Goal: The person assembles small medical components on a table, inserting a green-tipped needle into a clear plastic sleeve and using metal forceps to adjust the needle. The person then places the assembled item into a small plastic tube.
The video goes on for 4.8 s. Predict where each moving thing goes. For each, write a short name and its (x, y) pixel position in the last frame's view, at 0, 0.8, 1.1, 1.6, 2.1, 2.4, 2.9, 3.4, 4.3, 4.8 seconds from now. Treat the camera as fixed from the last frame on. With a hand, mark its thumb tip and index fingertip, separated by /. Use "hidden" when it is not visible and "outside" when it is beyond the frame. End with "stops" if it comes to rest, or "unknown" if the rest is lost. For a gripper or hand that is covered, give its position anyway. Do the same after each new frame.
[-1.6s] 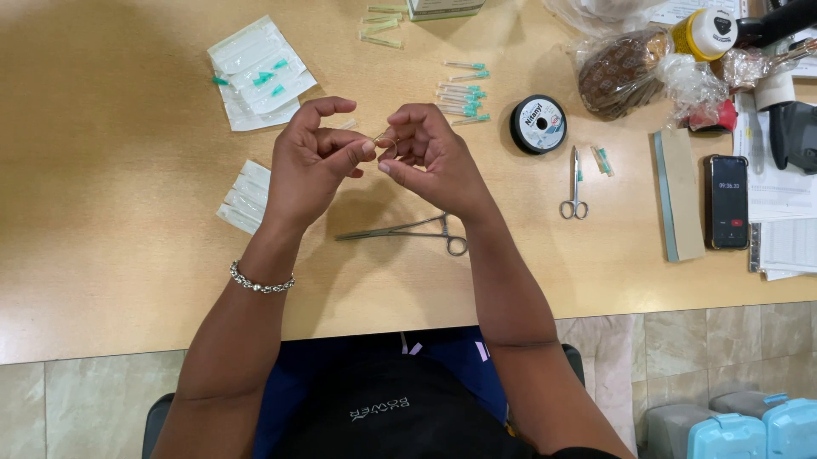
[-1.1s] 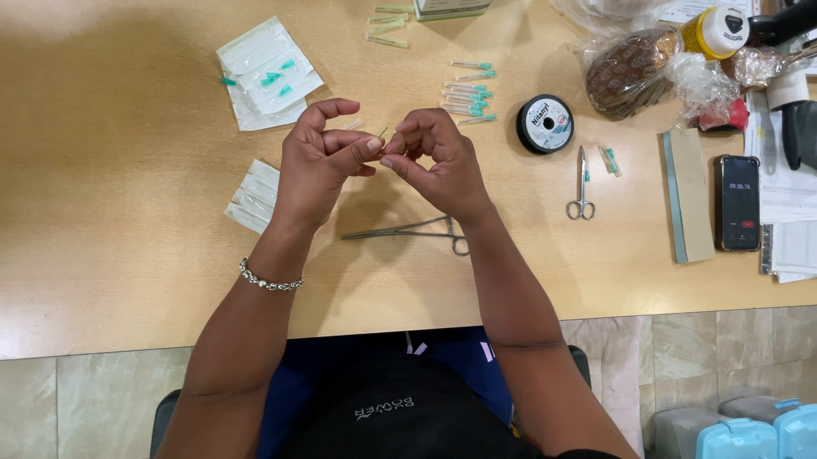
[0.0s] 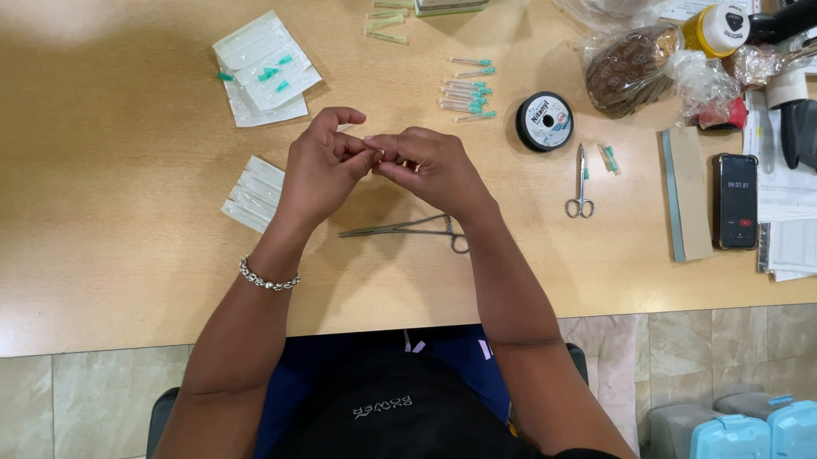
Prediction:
thin bare needle: (378, 152) (374, 146) (373, 144) (398, 123) (404, 123) (402, 125) (398, 123) hidden hidden hidden
clear plastic needle cap: (347, 126) (347, 126) (347, 126) (366, 125) (386, 124) (388, 126) (389, 123) (396, 127) (390, 135) (389, 159)
left hand: (372, 154)/(363, 119) (363, 163)/(352, 126) (365, 146)/(348, 111) (339, 121)/(340, 119) (368, 129)/(386, 123) (368, 128)/(383, 131) (365, 126)/(381, 131) (369, 132)/(394, 119) (387, 138)/(392, 135) (390, 158)/(384, 160)
right hand: (379, 167)/(367, 142) (370, 160)/(365, 150) (378, 144)/(376, 140) (407, 116)/(405, 118) (417, 116)/(415, 117) (412, 120)/(410, 120) (404, 123)/(400, 120) (395, 131)/(400, 102) (401, 143)/(403, 103) (385, 167)/(384, 144)

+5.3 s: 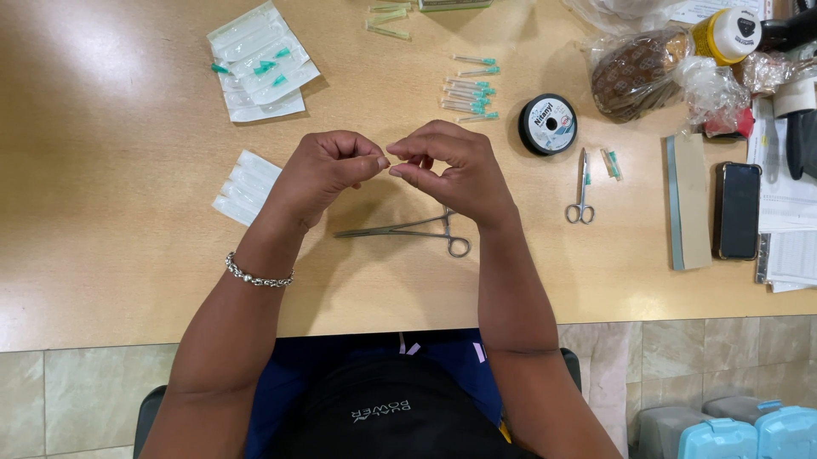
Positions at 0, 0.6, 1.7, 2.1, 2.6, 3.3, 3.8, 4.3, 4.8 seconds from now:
clear plastic needle cap: (388, 164) (389, 164) (387, 155) (386, 152) (384, 136) (372, 130) (381, 58) stops
green-hub needle: (485, 61) (485, 61) (485, 61) (485, 61) (485, 61) (485, 61) (485, 61) (487, 49) (467, 75)
clear plastic needle cap: (468, 59) (468, 59) (468, 59) (468, 59) (468, 59) (468, 59) (470, 53) (471, 48) (392, 158)
left hand: (385, 165)/(383, 160) (387, 172)/(384, 166) (390, 160)/(390, 156) (378, 146)/(395, 145) (372, 139)/(381, 113) (366, 138)/(363, 99) (330, 104)/(303, 67) (342, 107)/(322, 74) (372, 162)/(380, 138)
right hand: (390, 170)/(390, 151) (386, 175)/(389, 151) (390, 160)/(391, 150) (387, 153)/(389, 142) (387, 137)/(392, 124) (378, 138)/(379, 127) (407, 55)/(409, 49) (491, 51)/(482, 49) (394, 159)/(397, 152)

